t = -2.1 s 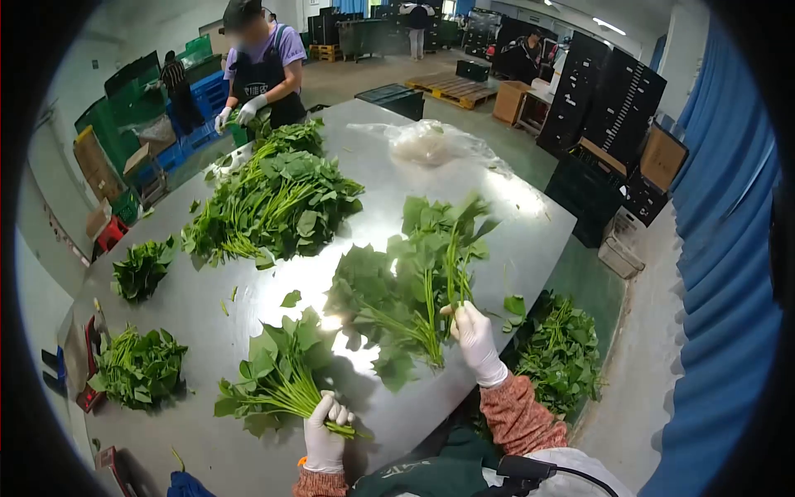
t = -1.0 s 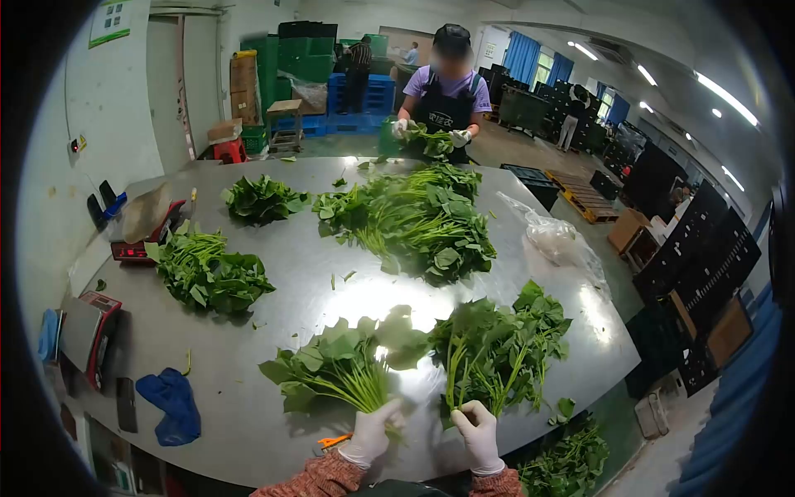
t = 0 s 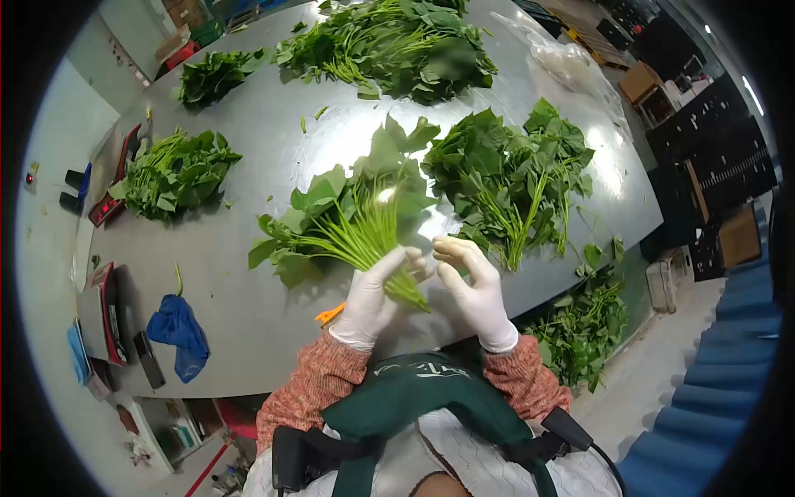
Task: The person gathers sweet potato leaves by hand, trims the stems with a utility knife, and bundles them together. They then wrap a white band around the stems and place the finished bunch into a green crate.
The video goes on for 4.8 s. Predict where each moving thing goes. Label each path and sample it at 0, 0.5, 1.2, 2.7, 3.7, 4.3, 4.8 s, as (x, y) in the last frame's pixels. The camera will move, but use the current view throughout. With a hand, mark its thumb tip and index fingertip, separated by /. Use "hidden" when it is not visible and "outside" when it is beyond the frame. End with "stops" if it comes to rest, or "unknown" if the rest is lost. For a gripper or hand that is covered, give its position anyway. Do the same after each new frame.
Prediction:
bunch of sweet potato leaves: (345, 224) (371, 218) (369, 213) (425, 262) (373, 211) (366, 204) (339, 211)
leafy sweet potato sprig: (542, 180) (542, 180) (542, 180) (542, 180) (542, 180) (578, 171) (507, 164)
left hand: (400, 249)/(404, 244) (391, 249)/(422, 245) (405, 250)/(416, 247) (466, 315)/(465, 303) (434, 282)/(433, 277) (433, 274)/(428, 273) (422, 268)/(418, 265)
right hand: (442, 268)/(443, 244) (426, 264)/(417, 263) (478, 268)/(482, 269) (492, 228)/(496, 198) (577, 263)/(581, 264) (556, 246)/(555, 241) (480, 263)/(489, 259)

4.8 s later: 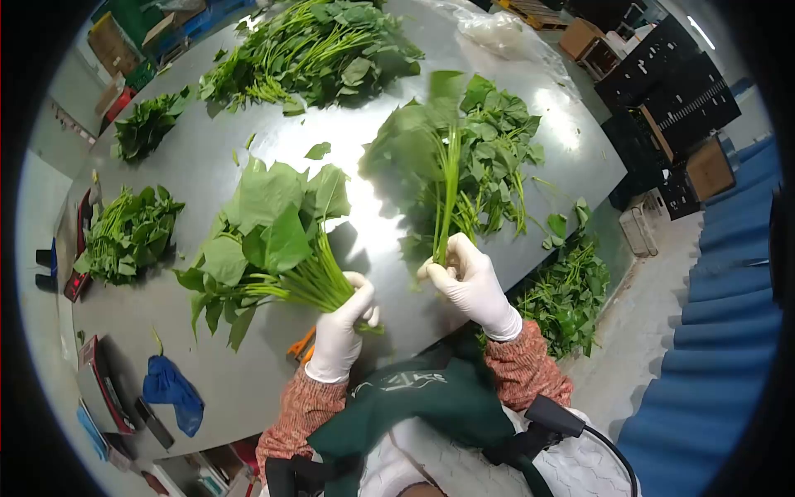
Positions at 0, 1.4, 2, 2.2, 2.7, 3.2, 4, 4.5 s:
bunch of sweet potato leaves: (273, 248) (277, 252) (272, 258) (272, 259) (274, 264) (296, 254) (314, 261) (298, 249)
leafy sweet potato sprig: (441, 155) (312, 243) (304, 235) (302, 222) (325, 209) hidden hidden hidden
left hand: (370, 288)/(365, 285) (348, 281)/(351, 287) (338, 273)/(347, 274) (342, 284)/(350, 269) (361, 294)/(361, 276) (382, 301)/(386, 283) (398, 324)/(399, 329) (378, 300)/(377, 292)
right hand: (430, 268)/(439, 261) (376, 295)/(370, 294) (392, 318)/(392, 298) (389, 311)/(384, 300) (407, 305)/(396, 299) (388, 287)/(391, 282) (401, 294)/(392, 282) (538, 195)/(539, 194)

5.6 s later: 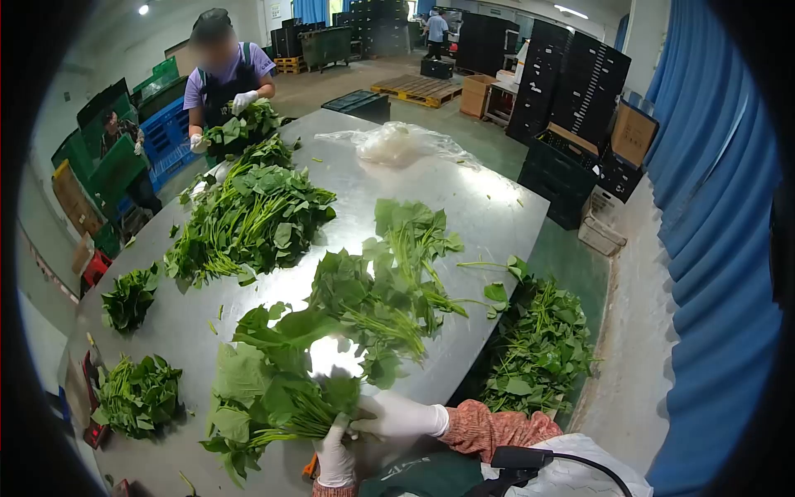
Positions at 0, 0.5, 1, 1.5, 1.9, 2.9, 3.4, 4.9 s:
bunch of sweet potato leaves: (273, 391) (215, 411) (251, 397) (261, 391) (270, 394) (266, 397) (244, 395) (274, 402)
leafy sweet potato sprig: hidden (411, 270) (416, 258) (401, 278) (304, 371) (284, 359) hidden hidden
left hand: (340, 414)/(340, 414) (264, 408)/(272, 411) (301, 405)/(305, 402) (315, 396)/(323, 401) (332, 410)/(338, 403) (331, 405)/(331, 401) (300, 406)/(302, 406) (349, 418)/(344, 406)
right hand: (356, 422)/(347, 406) (410, 400)/(415, 384) (453, 304)/(457, 301) (407, 346)/(403, 349) (349, 403)/(348, 414) (343, 404)/(344, 406) (358, 397)/(358, 396) (328, 379)/(329, 364)

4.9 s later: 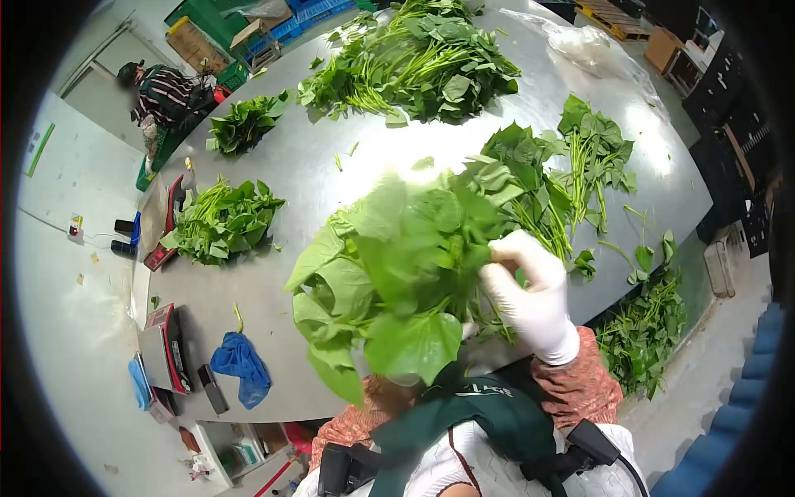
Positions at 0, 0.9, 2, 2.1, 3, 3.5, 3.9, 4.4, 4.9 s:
bunch of sweet potato leaves: (391, 273) (377, 260) (398, 251) (365, 246) (433, 245) (351, 238) (365, 233) (398, 231) (380, 265)
leafy sweet potato sprig: hidden hidden (588, 157) (588, 157) (588, 157) (588, 157) (590, 150) (596, 133) (460, 201)
left hand: (463, 322)/(463, 304) (449, 306)/(446, 303) (466, 293)/(469, 297) (450, 285)/(456, 296) (486, 302)/(492, 287) (414, 260)/(420, 261) (429, 274)/(435, 277) (442, 276)/(439, 270) (468, 289)/(469, 281)
right hand: (484, 276)/(492, 258) (590, 228)/(594, 233) (512, 308)/(520, 306) (533, 303)/(539, 297) (496, 290)/(497, 293) (557, 347)/(566, 334) (577, 199)/(590, 203) (622, 220)/(601, 223) (497, 303)/(491, 298)

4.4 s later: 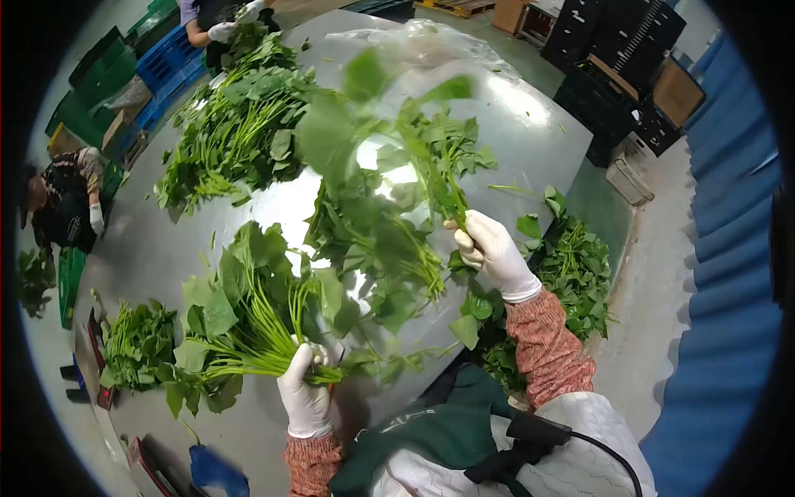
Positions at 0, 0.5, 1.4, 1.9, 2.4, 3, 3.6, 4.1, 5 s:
bunch of sweet potato leaves: (251, 323) (250, 358) (272, 338) (257, 342) (247, 332) (228, 323) (226, 334) (211, 336) (189, 348)
leafy sweet potato sprig: (404, 143) (279, 282) hidden hidden hidden hidden hidden hidden hidden
leafy sweet potato sprig: hidden hidden (426, 166) (426, 166) (426, 166) (426, 150) (434, 152) (374, 208) (354, 234)
left hand: (306, 347)/(303, 342) (331, 351)/(331, 342) (345, 372)/(348, 348) (322, 365)/(318, 346) (342, 382)/(340, 369) (308, 352)/(305, 336) (313, 360)/(308, 351) (292, 349)/(291, 342) (266, 343)/(272, 332)
right hand: (468, 217)/(447, 228) (363, 355)/(356, 351) (356, 372)/(364, 369) (461, 297)/(442, 281) (344, 367)/(345, 350) (443, 200)/(445, 199) (453, 222)/(449, 229) (454, 251)/(448, 235) (410, 324)/(409, 286)

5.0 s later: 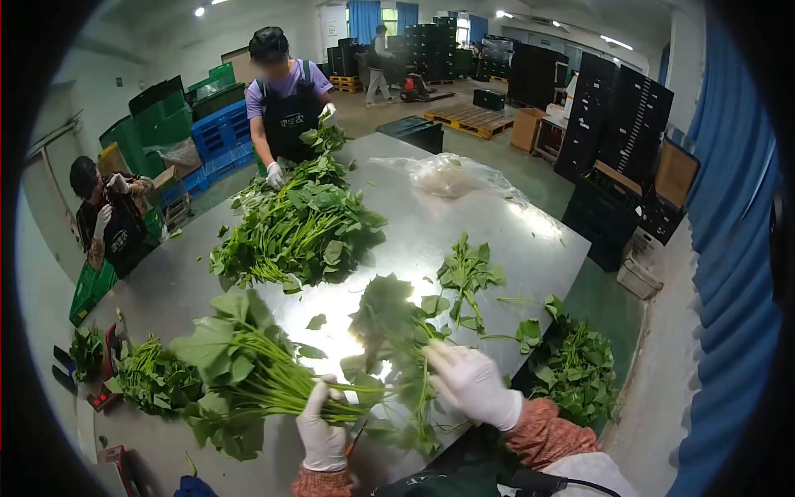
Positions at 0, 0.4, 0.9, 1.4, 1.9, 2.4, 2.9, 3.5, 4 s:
bunch of sweet potato leaves: (252, 375) (236, 387) (267, 391) (291, 370) (272, 368) (273, 364) (274, 377) (244, 385) (261, 372)
leafy sweet potato sprig: (465, 276) (465, 276) (465, 276) (465, 276) (462, 275) (451, 265) (391, 310) hidden hidden
left hand: (319, 385)/(324, 379) (299, 391)/(310, 389) (325, 400)/(331, 391) (357, 411)/(360, 396) (338, 403)/(333, 393) (339, 402)/(335, 393) (345, 404)/(340, 398) (314, 397)/(311, 390) (335, 398)/(329, 388)
right hand: (430, 382)/(431, 353) (399, 409)/(397, 382) (398, 394)/(396, 385) (381, 426)/(383, 423) (455, 320)/(457, 323) (461, 303)/(460, 302) (415, 365)/(413, 357) (422, 424)/(411, 414) (375, 412)/(380, 407)

